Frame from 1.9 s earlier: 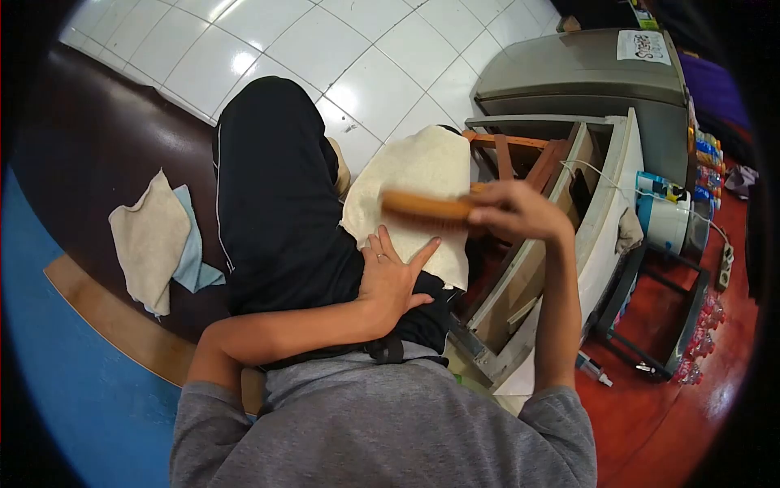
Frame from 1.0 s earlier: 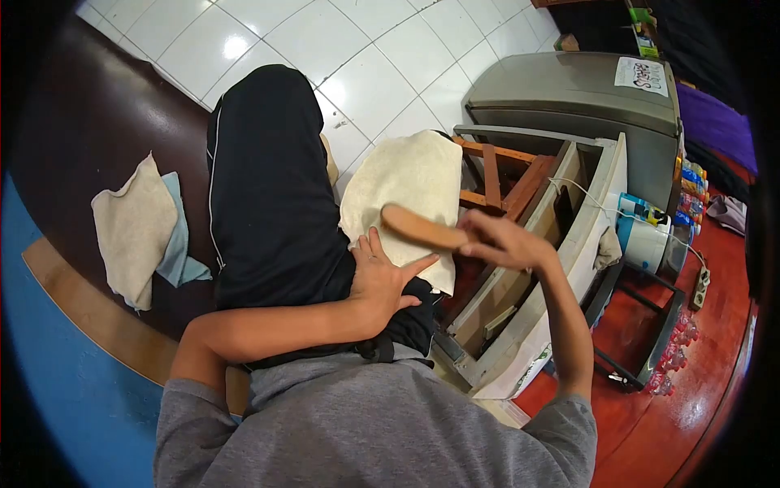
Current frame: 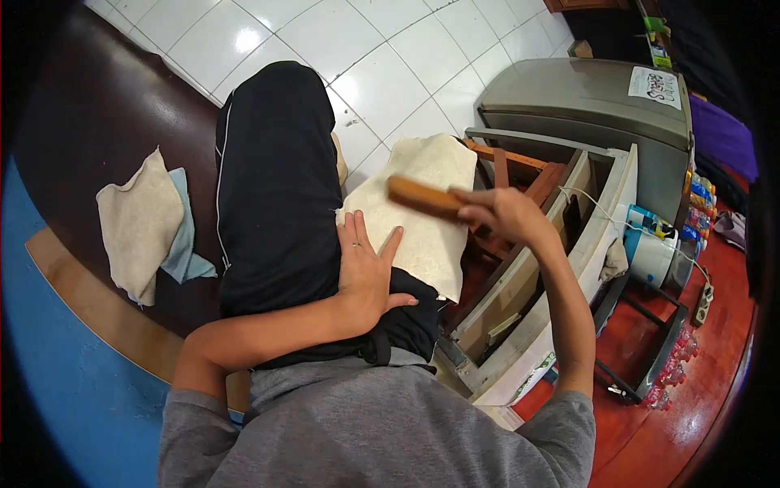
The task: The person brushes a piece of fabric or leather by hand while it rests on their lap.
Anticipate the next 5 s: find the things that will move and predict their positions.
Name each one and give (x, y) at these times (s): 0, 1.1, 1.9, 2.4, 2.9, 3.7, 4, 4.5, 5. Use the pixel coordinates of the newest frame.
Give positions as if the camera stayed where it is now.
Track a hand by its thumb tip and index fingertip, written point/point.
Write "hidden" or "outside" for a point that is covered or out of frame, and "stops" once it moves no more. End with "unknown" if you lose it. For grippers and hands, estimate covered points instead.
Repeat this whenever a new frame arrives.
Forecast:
wooden hand brush: (444, 203) (436, 142) (429, 141) (438, 147) (425, 154) (421, 192) (449, 124) (439, 177) (456, 207)
left hand: (412, 297)/(398, 226) (398, 301)/(398, 233) (398, 300)/(399, 233) (398, 300)/(399, 233) (398, 301)/(399, 233) (400, 301)/(409, 236) (400, 301)/(408, 236) (400, 303)/(415, 243) (399, 303)/(418, 248)
right hand: (463, 212)/(457, 192) (448, 155)/(449, 137) (431, 141)/(438, 137) (450, 154)/(450, 137) (439, 174)/(441, 152) (433, 197)/(428, 181) (462, 143)/(463, 130) (464, 194)/(452, 169) (477, 233)/(474, 201)

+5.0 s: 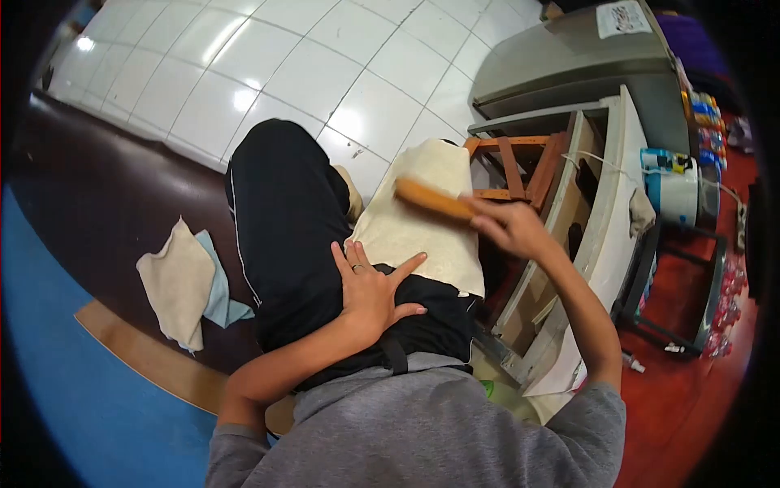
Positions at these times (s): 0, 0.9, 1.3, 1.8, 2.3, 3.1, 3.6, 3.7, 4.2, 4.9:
wooden hand brush: (448, 205) (495, 197) (484, 204) (478, 218) (486, 226) (501, 252) (469, 243) (479, 242) (485, 262) (494, 227)
cream fabric cloth: (423, 220) (451, 223) (456, 223) (456, 224) (454, 225) (452, 223) (443, 221) (443, 220) (451, 227) (448, 227)
right hand: (475, 224)/(464, 195) (499, 215)/(503, 206) (482, 219)/(484, 210) (479, 233)/(476, 224) (493, 245)/(491, 226) (496, 275)/(513, 258) (474, 277)/(476, 248) (480, 279)/(486, 252) (486, 287)/(489, 269) (498, 260)/(503, 236)

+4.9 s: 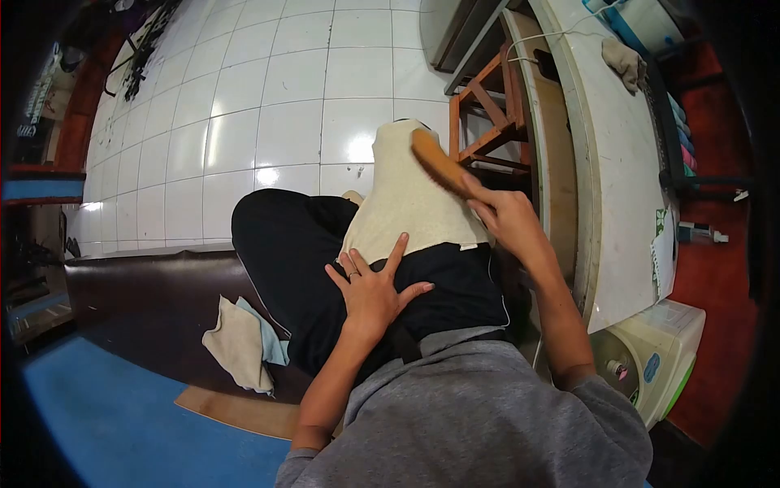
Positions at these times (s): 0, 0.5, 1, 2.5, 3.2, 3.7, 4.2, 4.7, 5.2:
wooden hand brush: (450, 173) (467, 160) (392, 263) (492, 223) (496, 204) (462, 132) (512, 14) (610, 10) (597, 48)
cream fabric cloth: (411, 198) (411, 195) (411, 197) (414, 199) (421, 193) (416, 193) (383, 105) (445, 75) (440, 28)
left hand: (429, 288)/(402, 235) (429, 288)/(402, 235) (424, 289)/(399, 240) (421, 286)/(382, 252) (469, 254)/(478, 229) (478, 239)/(490, 224) (290, 83)/(295, 56) outside (321, 40)/(324, 29)
right hand: (473, 202)/(465, 176) (483, 207)/(477, 181) (438, 289)/(414, 258) (502, 249)/(504, 234) (496, 235)/(502, 232) (450, 151)/(451, 148) (503, 30)/(497, 30) (567, 2)/(572, 11) (554, 47)/(561, 57)

